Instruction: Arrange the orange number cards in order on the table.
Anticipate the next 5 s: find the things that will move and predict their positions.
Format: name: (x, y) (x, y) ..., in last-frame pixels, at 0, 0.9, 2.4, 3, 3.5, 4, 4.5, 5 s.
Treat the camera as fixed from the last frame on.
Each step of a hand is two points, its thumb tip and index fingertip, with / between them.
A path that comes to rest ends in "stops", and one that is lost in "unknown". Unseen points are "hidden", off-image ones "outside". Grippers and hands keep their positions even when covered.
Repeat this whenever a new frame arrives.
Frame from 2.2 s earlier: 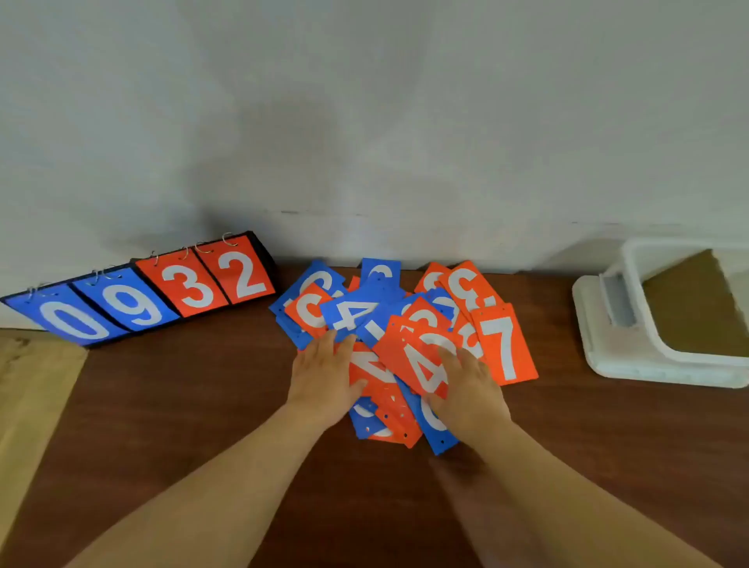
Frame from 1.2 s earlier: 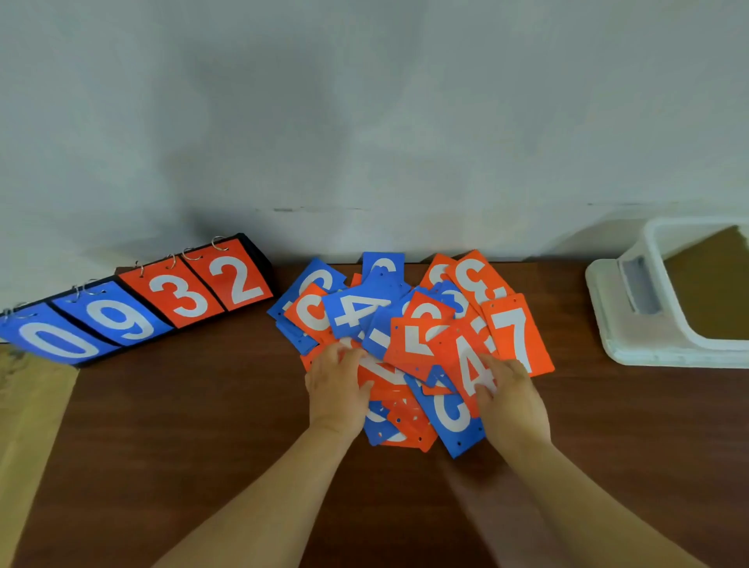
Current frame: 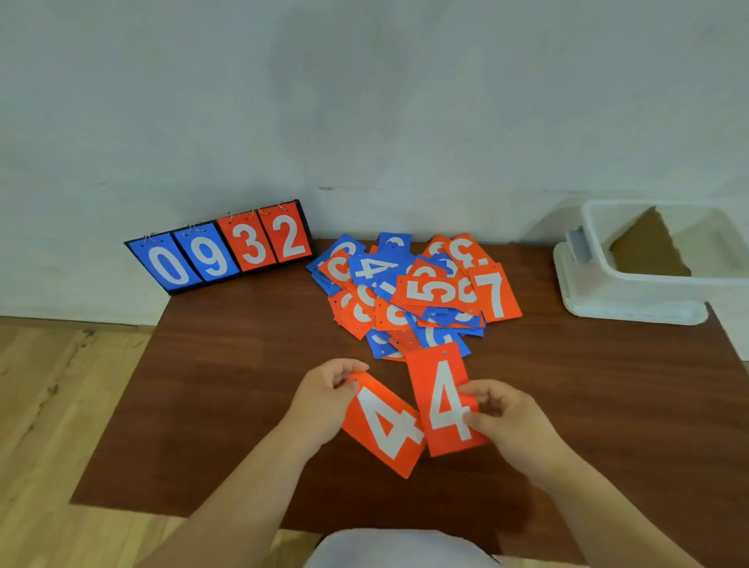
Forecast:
orange number 4 card: (447, 399) (454, 412) (502, 402) stops
orange number 4 card: (384, 424) (416, 417) hidden hidden hidden hidden hidden hidden
orange number 5 card: (426, 292) (426, 292) (426, 292) (432, 291) (430, 294) (440, 318) (394, 335) (388, 392)
orange number 7 card: (494, 293) (494, 293) (494, 293) (492, 287) (498, 289) (490, 287) (432, 331) (467, 364)
left hand: (352, 381)/(367, 369) (402, 394)/(385, 371) (489, 401)/(485, 380) (437, 295)/(424, 274) (429, 294)/(413, 269) (430, 299)/(424, 277) (394, 346)/(385, 329) (372, 381)/(380, 365)
right hand: (469, 417)/(460, 394) (468, 431)/(466, 404) (518, 413)/(519, 394) (494, 300)/(509, 288) (505, 298)/(510, 286) (499, 299)/(502, 283) (435, 343)/(448, 330) (482, 378)/(483, 353)

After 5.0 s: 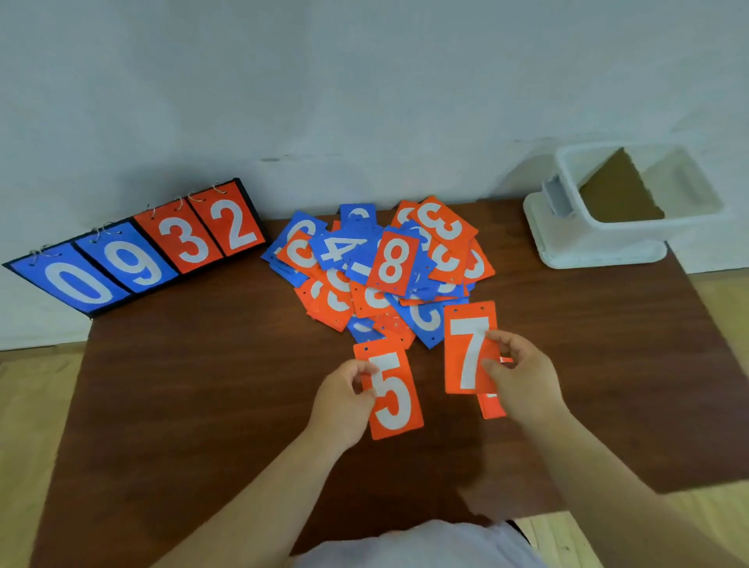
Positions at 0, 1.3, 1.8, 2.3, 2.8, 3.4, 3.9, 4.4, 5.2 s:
orange number 5 card: (389, 389) (542, 371) (484, 388) (481, 396) stops
orange number 7 card: (472, 348) (601, 349) (542, 378) stops
orange number 8 card: (393, 261) (393, 261) (393, 261) (393, 261) (394, 264) (408, 257) (422, 271) (370, 304) (328, 307)
orange number 9 card: hidden hidden hidden hidden (327, 279) (326, 284) (299, 317) (250, 354) (346, 404)
left hand: (371, 382)/(377, 363) (551, 395)/(535, 354) (492, 414)/(476, 373) (419, 358)/(391, 321) (347, 306)/(314, 281) (331, 305)/(318, 294) (277, 333)/(274, 333) (218, 349)/(211, 338) (319, 338)/(312, 300)
right hand: (487, 359)/(484, 332) (592, 383)/(589, 350) (536, 404)/(527, 371) (486, 347)/(488, 319) (401, 277)/(415, 256) (405, 271)/(413, 246) (429, 282)/(432, 261) (383, 319)/(384, 272) (373, 319)/(362, 300)

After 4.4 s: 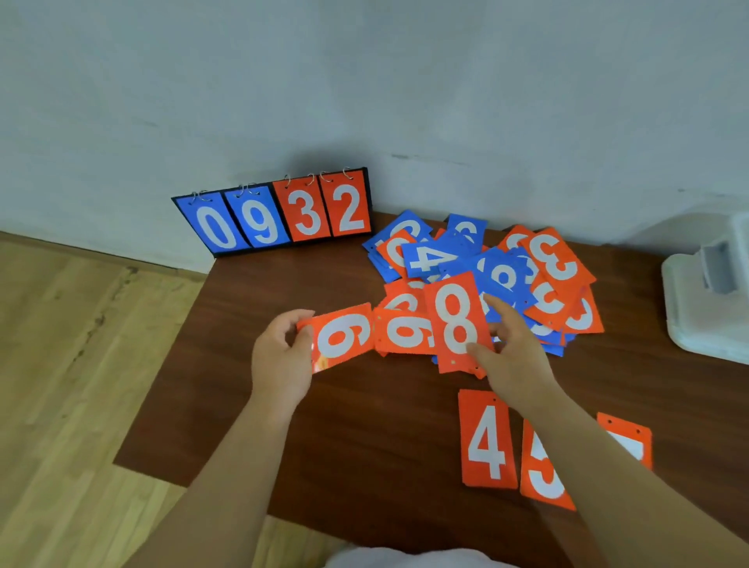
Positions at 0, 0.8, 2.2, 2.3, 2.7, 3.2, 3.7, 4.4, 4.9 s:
orange number 8 card: (458, 322) (423, 313) (663, 398) (690, 403) (709, 455) (686, 488) (698, 482) (699, 475) (699, 475)
orange number 9 card: (341, 336) (433, 404) (736, 384) outside outside outside outside outside outside
left hand: (309, 320)/(305, 307) (405, 343)/(410, 304) (649, 415)/(666, 383) (695, 439)/(712, 403) (702, 440)/(735, 423) (697, 473)/(711, 453) (711, 502)/(702, 445) (397, 380)/(372, 346) (404, 358)/(397, 315)
right hand: (468, 342)/(483, 295) (465, 342)/(459, 319) outside outside outside outside outside (508, 378)/(521, 348) (501, 371)/(522, 354)

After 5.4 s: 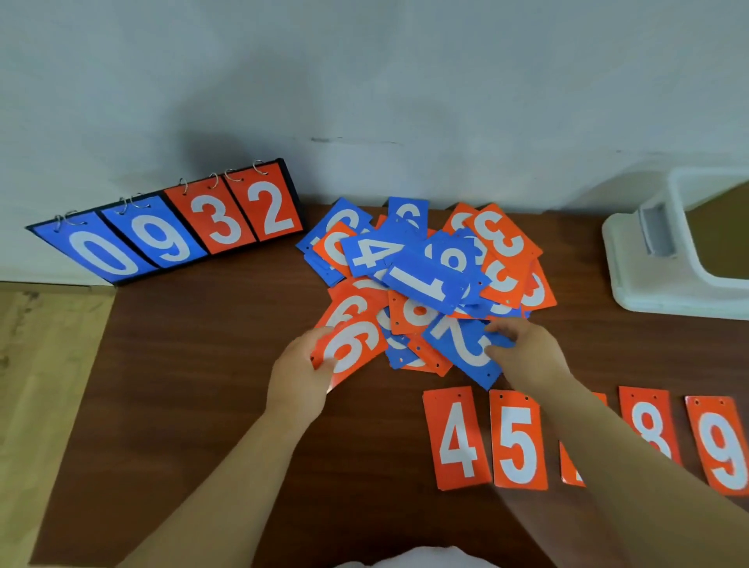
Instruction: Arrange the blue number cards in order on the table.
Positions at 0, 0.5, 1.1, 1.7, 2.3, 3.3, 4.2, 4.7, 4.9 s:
orange number 9 card: (349, 349) (400, 395) (538, 466) (409, 358) (319, 382) (336, 436) (518, 452) (708, 447) (704, 436)
blue number 2 card: (468, 345) (495, 364) (548, 381) (295, 357) (207, 387) (251, 483) (223, 469) stops
left hand: (333, 349)/(325, 320) (381, 397)/(378, 350) (524, 467)/(536, 411) (266, 390)/(277, 363) (169, 411)/(175, 376) (214, 518)/(227, 487) (499, 483)/(516, 457) (726, 468)/(731, 434) (736, 459)/(727, 422)
right hand: (490, 344)/(488, 328) (534, 344)/(523, 323) (600, 406)/(617, 373) (428, 381)/(423, 368) (328, 394)/(320, 384) (344, 463)/(339, 444) (557, 498)/(557, 477) outside outside

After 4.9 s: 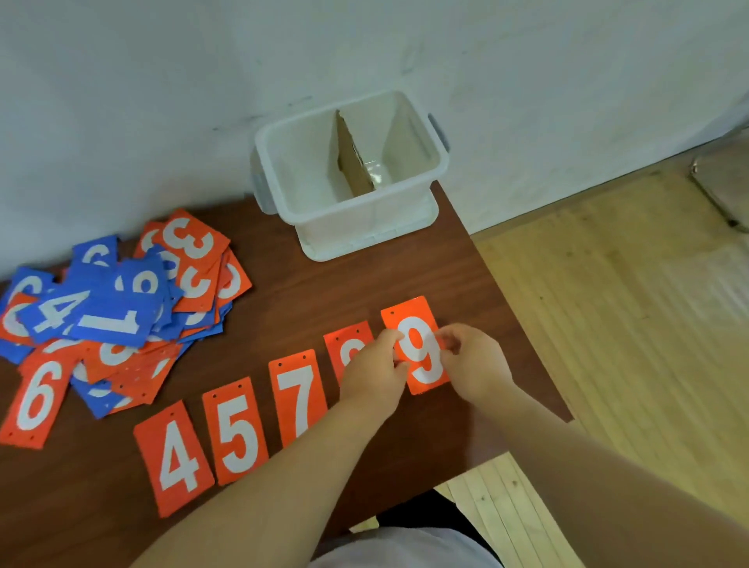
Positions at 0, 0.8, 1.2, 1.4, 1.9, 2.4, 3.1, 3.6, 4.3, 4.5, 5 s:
orange number 9 card: (417, 344) (431, 331) stops
orange number 9 card: (37, 397) (37, 397) (38, 396) (59, 391) (70, 391) outside outside (127, 372) (15, 399) (57, 392) (206, 366)
blue number 1 card: (114, 319) (114, 319) (114, 319) (113, 318) (144, 315) (113, 328) (123, 422) (150, 461) outside outside (100, 404)
left hand: (407, 359)/(400, 329) (113, 418)/(81, 394) (9, 436)/outside (30, 424)/outside (46, 414)/(3, 392) outside outside (57, 510)/(46, 483) outside outside (34, 451)/(30, 408)
right hand: (440, 351)/(434, 341) (233, 352)/(235, 322) (165, 346)/(173, 316) (129, 337)/(139, 312) (137, 331)/(145, 302) (118, 304)/(106, 306) (81, 388)/(53, 389) (98, 399)/(69, 399) outside (26, 412)/outside (193, 400)/(193, 378)

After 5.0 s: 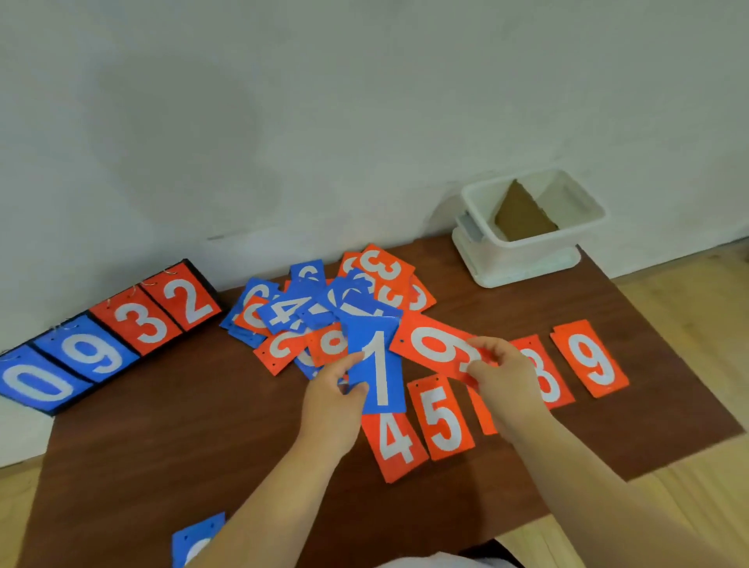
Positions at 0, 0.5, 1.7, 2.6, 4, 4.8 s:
orange number 9 card: (440, 348) (605, 357) hidden hidden hidden hidden
blue number 2 card: (197, 545) hidden outside outside hidden outside
blue number 1 card: (376, 364) (517, 358) outside outside hidden hidden
blue number 1 card: (367, 309) (367, 309) (367, 309) (367, 309) (364, 313) (358, 330)
left hand: (360, 383)/(364, 348) (476, 380)/(484, 356) outside outside (290, 353)/(271, 334) (288, 377)/(275, 354)
right hand: (467, 359)/(470, 341) (632, 373)/(631, 360) (181, 566)/(177, 536) outside/(184, 520) (369, 327)/(379, 307) (374, 336)/(367, 324)

